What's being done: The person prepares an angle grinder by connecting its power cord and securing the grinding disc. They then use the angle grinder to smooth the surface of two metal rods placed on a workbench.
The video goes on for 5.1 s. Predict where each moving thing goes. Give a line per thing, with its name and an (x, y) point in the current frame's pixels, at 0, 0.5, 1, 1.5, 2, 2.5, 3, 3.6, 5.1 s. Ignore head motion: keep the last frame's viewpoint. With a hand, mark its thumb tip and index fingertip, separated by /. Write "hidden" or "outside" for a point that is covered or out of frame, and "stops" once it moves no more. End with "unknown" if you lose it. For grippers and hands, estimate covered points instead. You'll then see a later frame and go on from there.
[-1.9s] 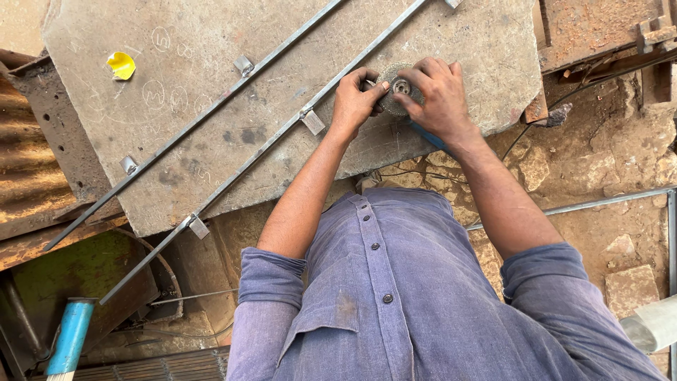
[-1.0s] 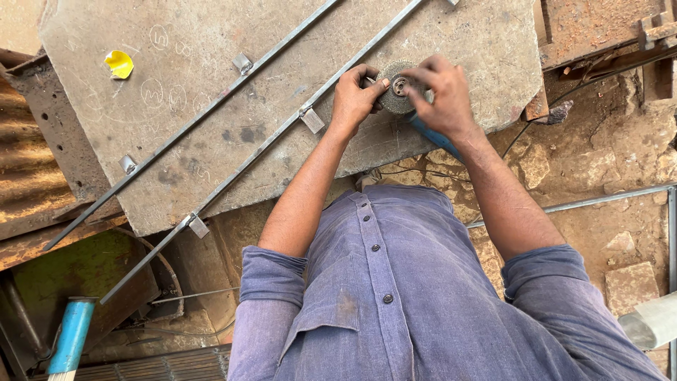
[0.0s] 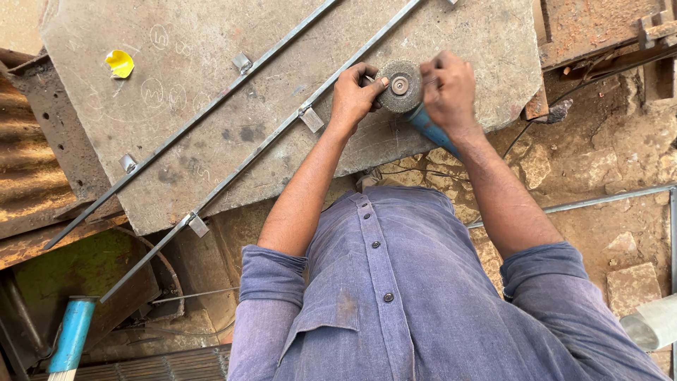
blue angle grinder: (419, 114) (418, 115) (417, 114) (418, 113) (428, 124) (454, 146) (490, 147) (524, 145) (502, 94)
left hand: (387, 78)/(379, 76) (385, 80)/(378, 75) (384, 81)/(377, 75) (384, 82)/(377, 76) (373, 104)/(372, 97) (455, 160)/(432, 101) (485, 168)/(497, 110) (500, 163)/(509, 106) (466, 135)/(446, 95)
right hand: (417, 69)/(423, 86) (415, 73)/(406, 59) (426, 72)/(414, 60) (426, 75)/(428, 66) (410, 149)/(446, 106) (545, 164)/(534, 158) (483, 150)/(490, 139) (500, 141)/(480, 116) (460, 125)/(506, 98)

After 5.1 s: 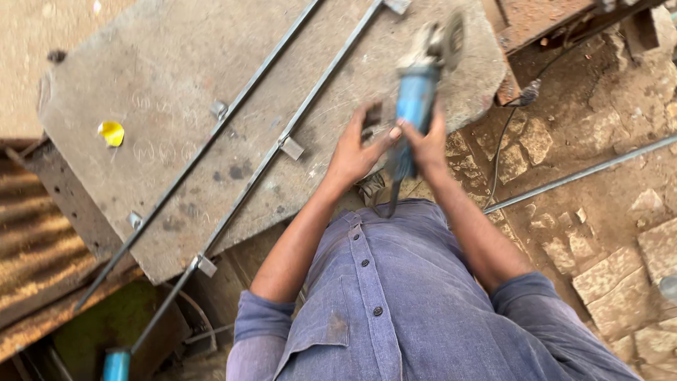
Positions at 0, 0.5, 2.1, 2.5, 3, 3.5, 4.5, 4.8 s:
blue angle grinder: (419, 93) (382, 121) hidden hidden outside stops
black grinder power cord: (497, 159) (369, 227) (266, 315) (269, 294) (219, 290) (208, 325) (270, 294) (305, 343)
left hand: (399, 137)/(376, 104) (360, 251)/(354, 244) (265, 347)/(268, 337) (252, 327)/(252, 324) (221, 316)/(227, 312) (210, 339)/(212, 337) (227, 349)/(226, 343) outside
right hand: (400, 127)/(437, 92) (399, 113)/(438, 70) (267, 324)/(238, 310) (271, 318)/(269, 310) (322, 284)/(305, 251) (204, 345)/(211, 336) (339, 150)/(360, 147) (384, 124)/(411, 123)

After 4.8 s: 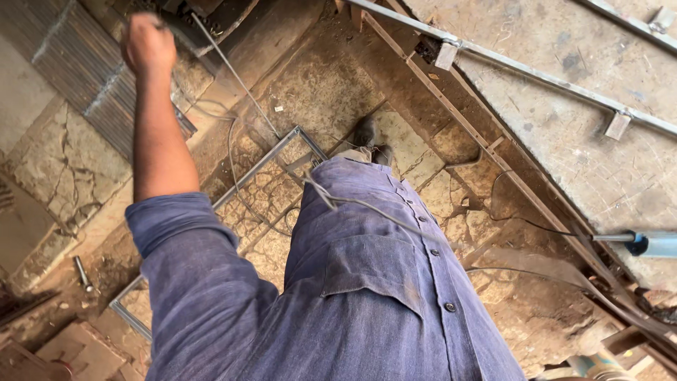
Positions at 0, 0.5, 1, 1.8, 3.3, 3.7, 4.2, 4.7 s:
black grinder power cord: (338, 201) (291, 107) (391, 86) (379, 99) outside outside outside outside
left hand: (161, 30)/(155, 23) (270, 30)/(289, 36) (347, 111)/(340, 101) (347, 111)/(360, 117) outside outside outside outside
right hand: (624, 280)/(624, 301) (470, 151)/(477, 113) (446, 96)/(449, 116) (429, 138)/(432, 87) outside outside outside outside

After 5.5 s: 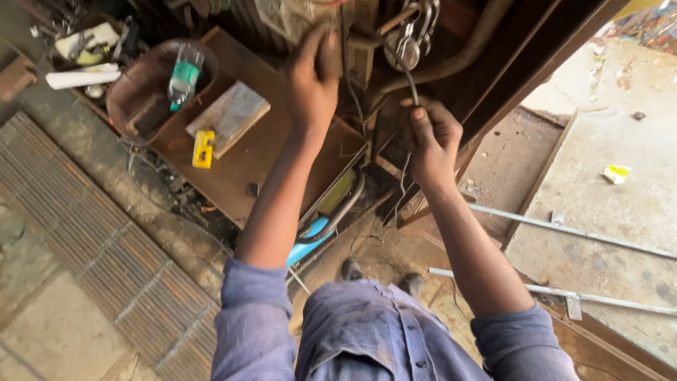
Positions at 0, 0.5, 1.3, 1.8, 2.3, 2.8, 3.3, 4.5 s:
black grinder power cord: (408, 79) (380, 50) (409, 61) (414, 65) (417, 67) (389, 109) (407, 118) (374, 163)
left hand: (331, 39)/(329, 19) (328, 66)/(332, 43) (378, 60)/(378, 58) (380, 75)/(368, 39) (363, 106)/(378, 70) (358, 187)/(356, 186) (270, 224)/(273, 230) (288, 209)/(293, 211)
right hand: (414, 111)/(402, 106) (416, 89)/(407, 81) (411, 86)/(407, 74) (412, 84)/(406, 83) (415, 90)/(409, 91) (336, 192)/(330, 170) (358, 171)/(359, 171) (367, 182)/(368, 195)

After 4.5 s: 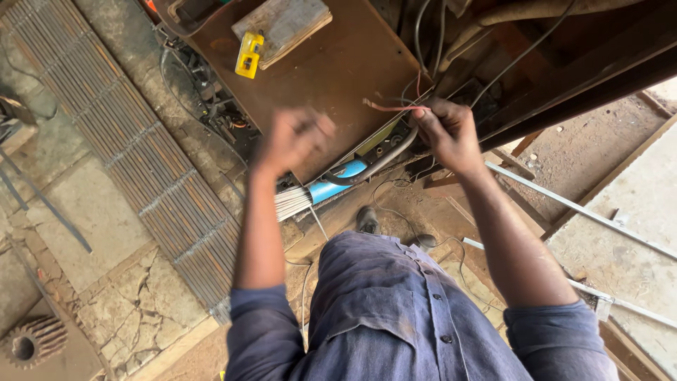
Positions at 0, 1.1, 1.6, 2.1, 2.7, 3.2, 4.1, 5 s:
black grinder power cord: (432, 90) (427, 94) (424, 104) (411, 112) (412, 100) (417, 99) (414, 98) (413, 94)
left hand: (324, 122)/(328, 128) (403, 131)/(402, 126) (408, 122)/(405, 125) (405, 120)/(400, 130) (408, 130)/(404, 133) (414, 135)/(406, 144) (400, 128)/(401, 143) (398, 122)/(401, 135)
right hand: (417, 111)/(413, 126) (407, 123)/(408, 111) (435, 105)/(436, 102) (422, 123)/(421, 99) (412, 133)/(416, 108) (419, 120)/(423, 113) (425, 122)/(425, 104) (422, 106)/(422, 110)

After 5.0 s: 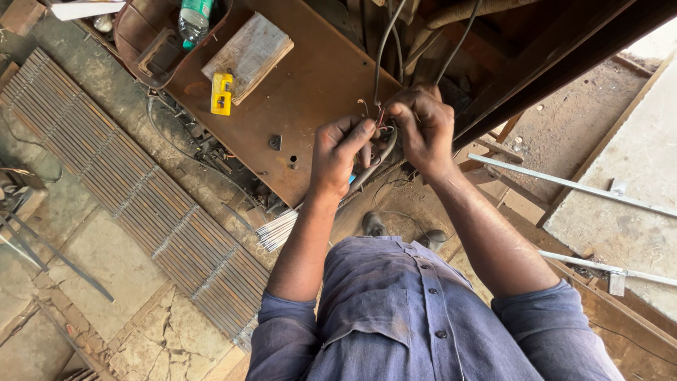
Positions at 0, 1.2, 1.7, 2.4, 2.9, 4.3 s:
black grinder power cord: (378, 93) outside outside outside outside outside
left hand: (368, 123)/(375, 135) outside outside outside outside outside
right hand: (388, 102)/(390, 106) (350, 26)/(350, 22) (342, 22)/(342, 18) (342, 14)/(342, 12) (342, 13)/(340, 11) (342, 9)/(343, 6)

